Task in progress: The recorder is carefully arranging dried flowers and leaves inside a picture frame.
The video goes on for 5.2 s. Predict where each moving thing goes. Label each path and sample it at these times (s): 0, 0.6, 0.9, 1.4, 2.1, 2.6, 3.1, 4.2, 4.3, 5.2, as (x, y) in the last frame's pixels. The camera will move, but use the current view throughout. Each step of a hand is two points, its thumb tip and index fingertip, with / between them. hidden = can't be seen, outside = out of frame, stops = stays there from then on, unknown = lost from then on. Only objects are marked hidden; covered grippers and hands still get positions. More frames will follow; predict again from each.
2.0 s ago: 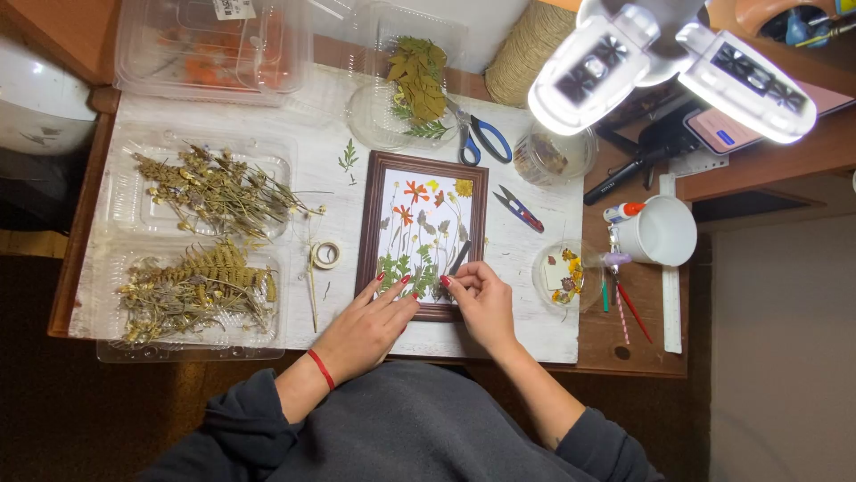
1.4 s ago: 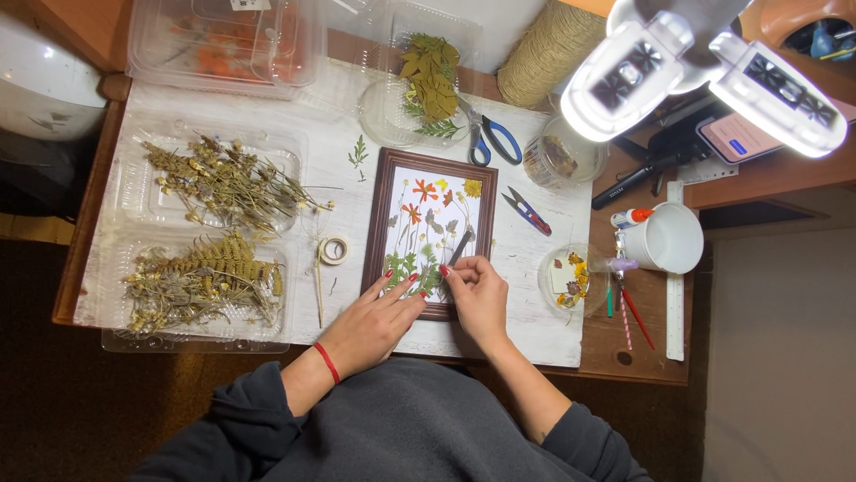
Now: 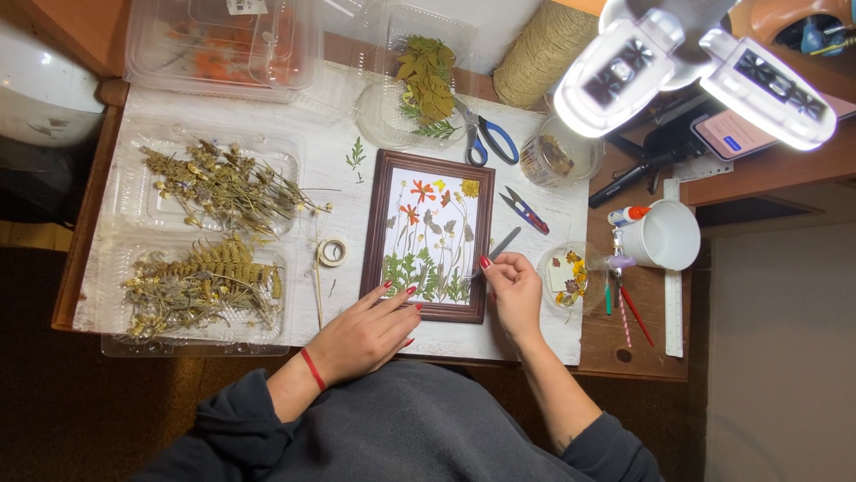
metal tweezers: (499, 249) (506, 251) (512, 233) (494, 220) (526, 243) (541, 213) (548, 226) (491, 194) (490, 194) (519, 284)
left hand: (407, 341)/(416, 317) (408, 353)/(432, 332) (416, 360)/(431, 327) (417, 362)/(425, 319) (410, 355)/(432, 336) (398, 352)/(427, 342) (402, 355)/(427, 333) (409, 367)/(422, 330) (409, 367)/(423, 330) (403, 365)/(429, 351)
right hand: (488, 266)/(492, 262) (492, 267)/(496, 266) (494, 250)/(498, 248) (481, 239)/(489, 236) (509, 253)/(517, 252) (521, 224)/(529, 221) (529, 238)/(538, 238) (487, 211)/(490, 205) (486, 211)/(489, 205) (512, 303)/(510, 297)

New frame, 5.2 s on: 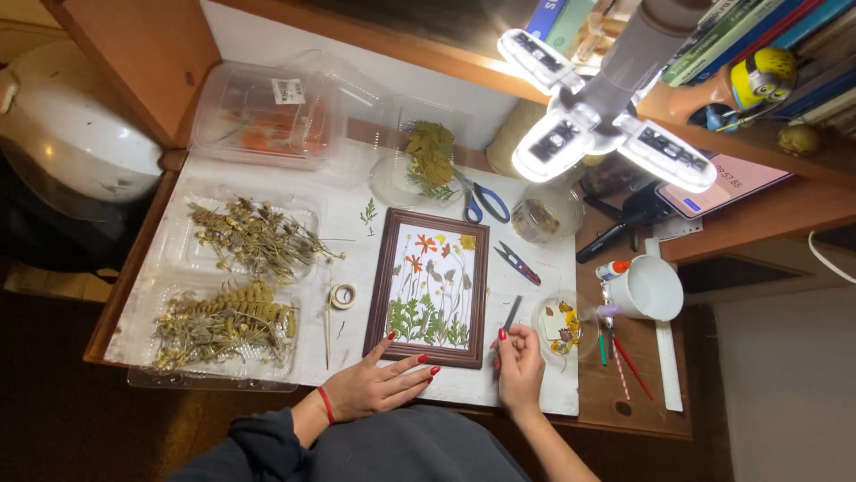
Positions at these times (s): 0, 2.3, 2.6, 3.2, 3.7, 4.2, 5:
metal tweezers: (510, 319) (491, 331) stops
left hand: (403, 396)/(428, 381) outside (148, 383)/(158, 351) (368, 433)/(376, 412) (408, 413)/(404, 367) (388, 405)/(387, 356) (381, 405)/(395, 370)
right hand: (505, 338)/(503, 333) outside (448, 402)/(453, 374) (482, 385)/(487, 378) (445, 364)/(469, 325) (432, 360)/(456, 316) (471, 343)/(501, 315)

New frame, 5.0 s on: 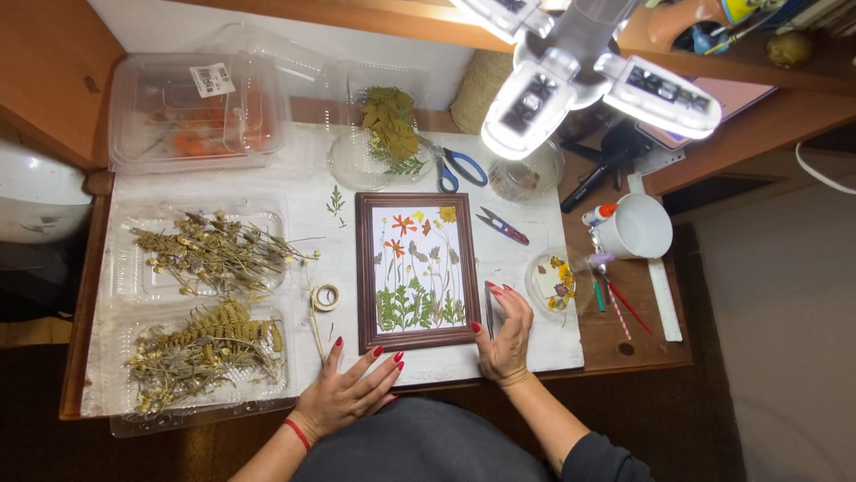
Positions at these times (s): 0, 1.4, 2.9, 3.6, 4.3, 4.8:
right hand: (471, 325)/(497, 290) (490, 318)/(501, 314) (495, 322)/(504, 319) (492, 320)/(506, 318) (466, 265)/(471, 238) (457, 262)/(454, 231)

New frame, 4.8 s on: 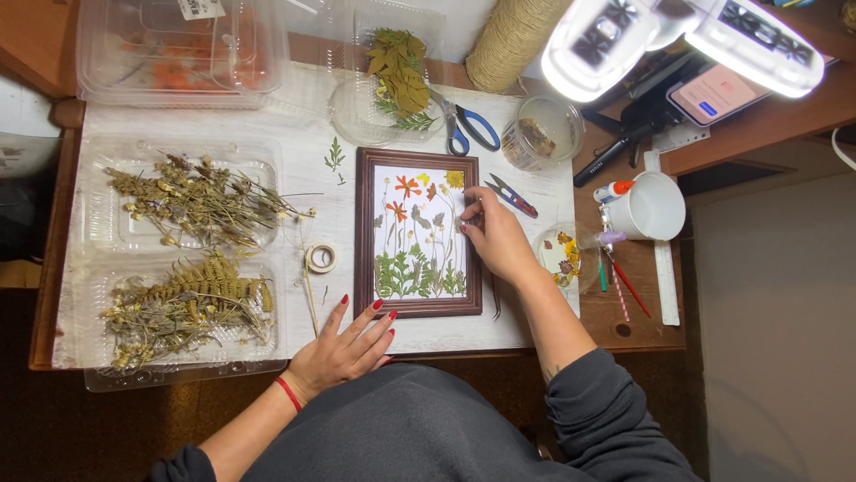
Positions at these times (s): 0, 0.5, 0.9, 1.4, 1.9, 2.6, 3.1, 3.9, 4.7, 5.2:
left hand: (388, 362)/(391, 329) (386, 360)/(389, 329) (386, 360)/(388, 330) (388, 360)/(389, 330) (386, 360)/(390, 331) (384, 358)/(396, 343) (270, 354)/(261, 342) (147, 397)/(147, 396) (142, 369)/(161, 366) (100, 368)/(126, 371)
right hand: (466, 228)/(467, 194) (462, 223)/(464, 191) (463, 218)/(463, 192) (467, 207)/(469, 183) (566, 221)/(572, 223) (521, 239)/(543, 207) (328, 282)/(345, 279) (294, 330)/(312, 322) (420, 217)/(428, 211) (397, 180)/(404, 172)

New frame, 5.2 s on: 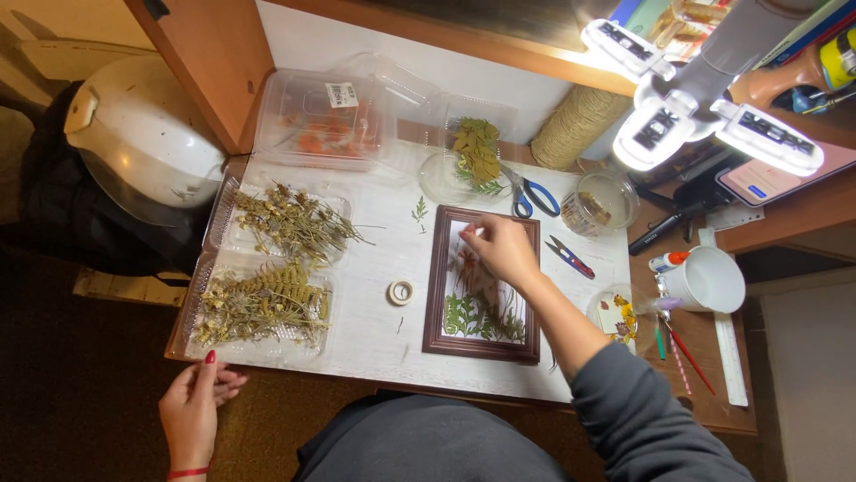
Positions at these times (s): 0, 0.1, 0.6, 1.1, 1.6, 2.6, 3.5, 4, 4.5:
small green leaf sprig: (420, 212) (420, 212) (420, 212) (424, 201) (445, 211) hidden hidden hidden hidden
clear clamshell container of green leaves: (476, 147) (476, 147) (476, 147) (476, 147) (476, 147) (476, 146) (406, 143) (357, 123) (310, 90)
left hand: (207, 360)/(222, 368) (204, 371)/(216, 387) (431, 253)/(419, 217) (424, 247)/(412, 210) (414, 238)/(403, 208) (441, 187)/(418, 161) (343, 161)/(350, 161) (262, 117)/(263, 135) (152, 312)/(144, 308)
right hand: (465, 236)/(470, 230) (451, 226)/(453, 223) (445, 210)/(433, 213) (430, 209)/(430, 213) (461, 205)/(456, 211) (521, 203)/(515, 198) (502, 164)/(484, 149) (425, 111)/(419, 116) (373, 83)/(374, 99)

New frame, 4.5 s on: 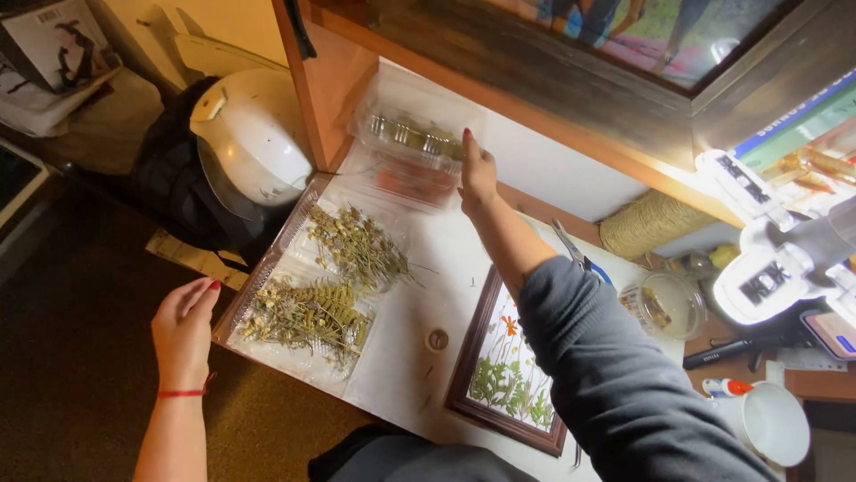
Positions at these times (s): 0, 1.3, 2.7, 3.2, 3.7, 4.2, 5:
roll of masking tape: (437, 339) (440, 436) (445, 419) (479, 446) (489, 480) outside (485, 476)
clear clamshell container of green leaves: (417, 130) (441, 135) stops
left hand: (216, 288)/(210, 280) (448, 451)/(452, 419) (459, 438)/(468, 411) (486, 467)/(497, 425) outside/(517, 466) outside outside/(512, 478)
right hand: (471, 132)/(465, 145) (520, 470)/(512, 459) (588, 461)/(599, 457) (572, 459)/(577, 450) outside outside (588, 452)/(597, 447)

